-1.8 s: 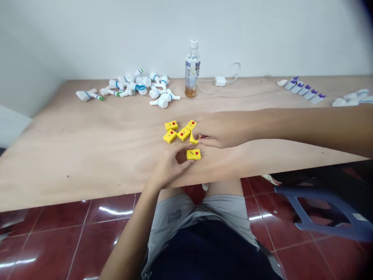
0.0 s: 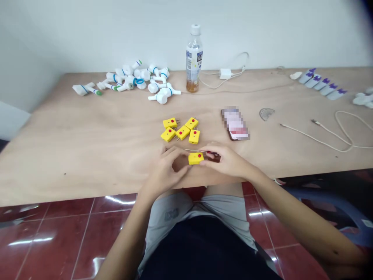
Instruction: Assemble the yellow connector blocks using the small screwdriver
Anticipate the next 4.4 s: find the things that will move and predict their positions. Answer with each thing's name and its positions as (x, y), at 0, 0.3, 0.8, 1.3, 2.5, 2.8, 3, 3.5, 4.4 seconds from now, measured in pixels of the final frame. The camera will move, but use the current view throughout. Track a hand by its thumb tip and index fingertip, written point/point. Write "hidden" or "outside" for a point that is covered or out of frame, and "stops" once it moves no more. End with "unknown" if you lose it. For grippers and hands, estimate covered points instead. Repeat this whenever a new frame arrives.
small red-handled screwdriver: (207, 154) (206, 154) (211, 146) (217, 147) (222, 140) (216, 145) (211, 146) (215, 142) (211, 141)
yellow connector cover: (196, 157) (197, 158) (201, 149) (209, 152) (209, 141) (206, 140) stops
left hand: (190, 162)/(192, 157) (191, 163)/(191, 157) (189, 163)/(187, 159) (184, 164)/(187, 153) (190, 160)/(189, 154) (189, 160)/(187, 157) (189, 160)/(187, 156) (190, 161)/(192, 152) (197, 160)/(200, 152)
right hand: (198, 162)/(195, 154) (197, 164)/(195, 157) (202, 156)/(201, 147) (210, 147)/(211, 155) (220, 143)/(211, 141) (211, 147)/(206, 150) (208, 150)/(205, 153) (213, 145)/(208, 147) (211, 144)/(212, 150)

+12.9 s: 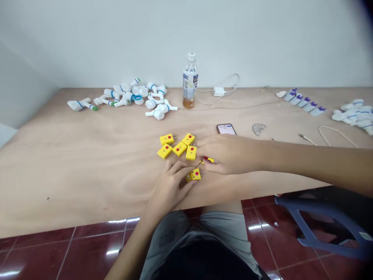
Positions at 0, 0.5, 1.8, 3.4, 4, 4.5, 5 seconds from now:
small red-handled screwdriver: (204, 159) (204, 161) (208, 168) hidden hidden hidden hidden
right hand: (205, 164)/(211, 168) (203, 166)/(210, 169) (209, 171)/(210, 176) unknown

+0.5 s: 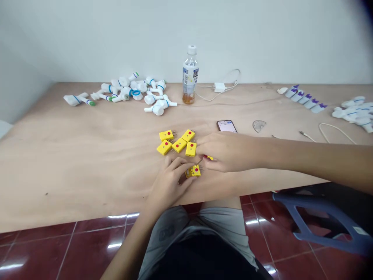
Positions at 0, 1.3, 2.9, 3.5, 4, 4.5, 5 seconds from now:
small red-handled screwdriver: (204, 157) (208, 164) hidden hidden hidden hidden hidden
right hand: (203, 161)/(210, 165) (209, 166)/(210, 172) unknown

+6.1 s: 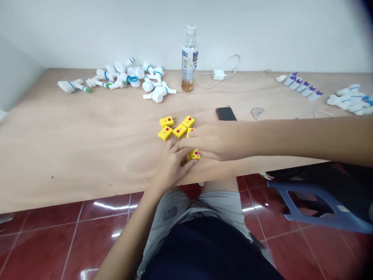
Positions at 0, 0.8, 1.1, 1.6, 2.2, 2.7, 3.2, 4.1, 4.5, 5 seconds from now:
small red-handled screwdriver: hidden hidden hidden hidden (220, 141) (225, 138) (215, 147) (216, 144) stops
right hand: (197, 151)/(186, 153) (198, 149)/(190, 153) (200, 150)/(191, 155) (202, 152)/(193, 155) (213, 145)/(213, 149) (214, 137)/(216, 145) (202, 148)/(203, 153) (212, 138)/(209, 146) (210, 133)/(210, 149) (207, 135)/(210, 151)

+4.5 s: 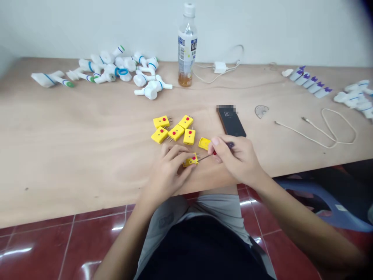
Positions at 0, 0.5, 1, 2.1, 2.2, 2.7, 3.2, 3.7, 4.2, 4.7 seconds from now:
small red-handled screwdriver: (218, 150) (216, 151) (215, 152) (208, 155) (202, 154) (203, 155) (201, 150) (202, 148) stops
right hand: (211, 139)/(211, 157) (208, 141)/(210, 159) (206, 144)/(209, 160) (199, 159)/(199, 159) (196, 158)/(202, 163) (195, 159)/(202, 166) (194, 158)/(197, 160) (194, 156)/(197, 159) stops

